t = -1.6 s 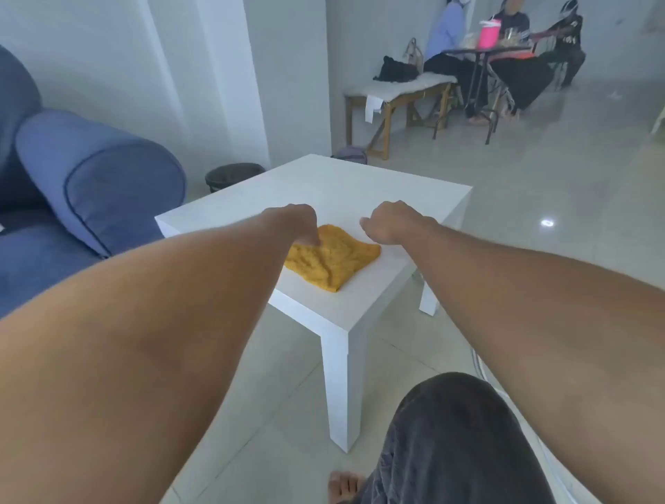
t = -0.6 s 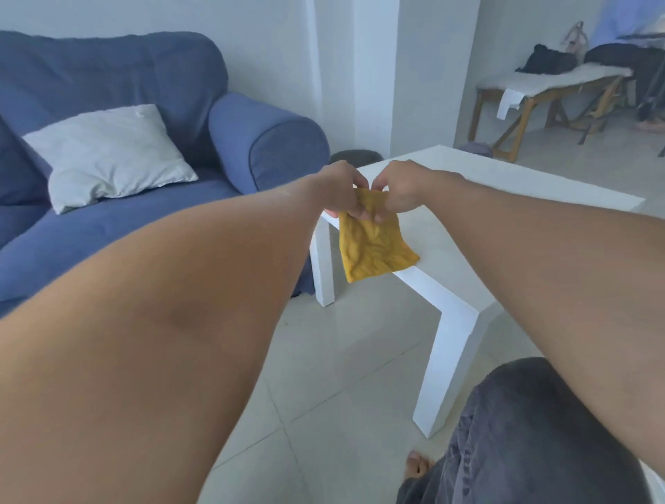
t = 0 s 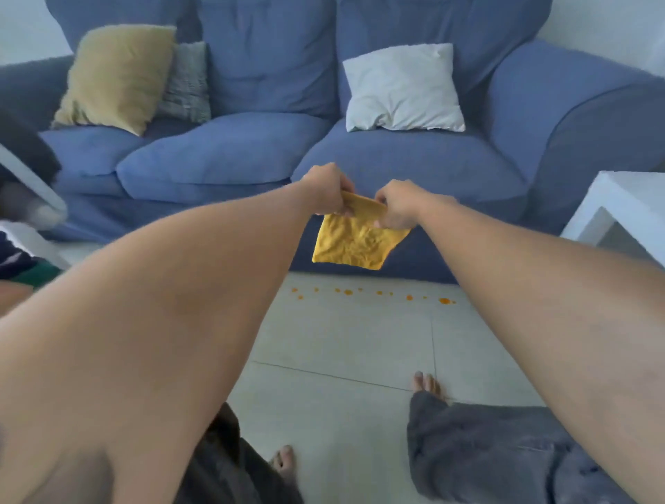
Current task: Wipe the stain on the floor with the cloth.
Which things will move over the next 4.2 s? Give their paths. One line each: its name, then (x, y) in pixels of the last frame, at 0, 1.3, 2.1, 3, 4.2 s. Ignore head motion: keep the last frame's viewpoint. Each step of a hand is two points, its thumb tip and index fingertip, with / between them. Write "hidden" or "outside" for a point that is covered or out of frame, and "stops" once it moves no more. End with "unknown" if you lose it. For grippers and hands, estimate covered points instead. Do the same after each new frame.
yellow cloth: (357, 235) (299, 293) (285, 327) (322, 306) (351, 309)
left hand: (348, 216)/(347, 209) (296, 290)/(293, 279) (304, 330)/(304, 314) (337, 311)/(339, 299) (368, 315)/(368, 301)
right hand: (368, 228)/(368, 217) (322, 309)/(327, 304) (337, 320)/(341, 310) (348, 324)/(350, 313) (390, 332)/(396, 319)

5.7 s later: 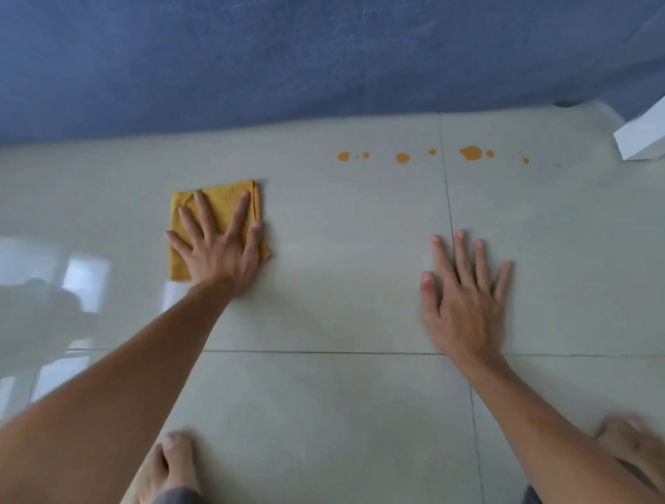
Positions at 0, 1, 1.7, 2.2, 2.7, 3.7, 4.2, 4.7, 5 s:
yellow cloth: (217, 230) (280, 200) (333, 275) (433, 162) (372, 249) (456, 250) (517, 146) (540, 256) (432, 273)
left hand: (255, 224)/(241, 195) (318, 199)/(306, 170) (370, 294)/(371, 255) (478, 170)/(467, 141) (409, 267)/(411, 229) (488, 277)/(499, 244) (561, 151)/(560, 125) (583, 297)/(595, 252) (472, 306)/(475, 263)
right hand: (434, 278)/(445, 242) (499, 262)/(513, 231) (531, 275)/(552, 243) (533, 271)/(556, 242) (567, 260)/(592, 235) (627, 270)/(648, 246) (624, 268)/(644, 244) (616, 260)/(627, 235) (480, 276)/(489, 245)

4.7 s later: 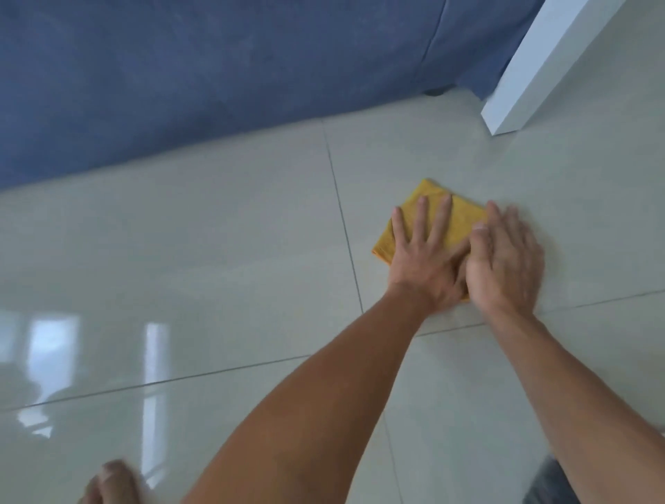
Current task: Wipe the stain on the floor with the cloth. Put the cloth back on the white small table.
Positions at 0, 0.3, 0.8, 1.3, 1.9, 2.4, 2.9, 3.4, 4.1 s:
yellow cloth: (431, 235) (332, 269) (81, 330) (16, 332) (268, 316) (270, 312) (227, 337) hidden hidden
left hand: (471, 266)/(476, 223) (372, 294)/(370, 252) (120, 324)/(115, 289) (57, 311)/(40, 282) (307, 316)/(299, 278) (219, 284)/(229, 257) (199, 296)/(210, 296) unknown
right hand: (483, 227)/(497, 203) (362, 263)/(377, 233) (227, 298)/(245, 264) (229, 297)/(247, 262) (334, 268)/(350, 238) (295, 266)/(309, 234) (268, 313)/(272, 292) unknown

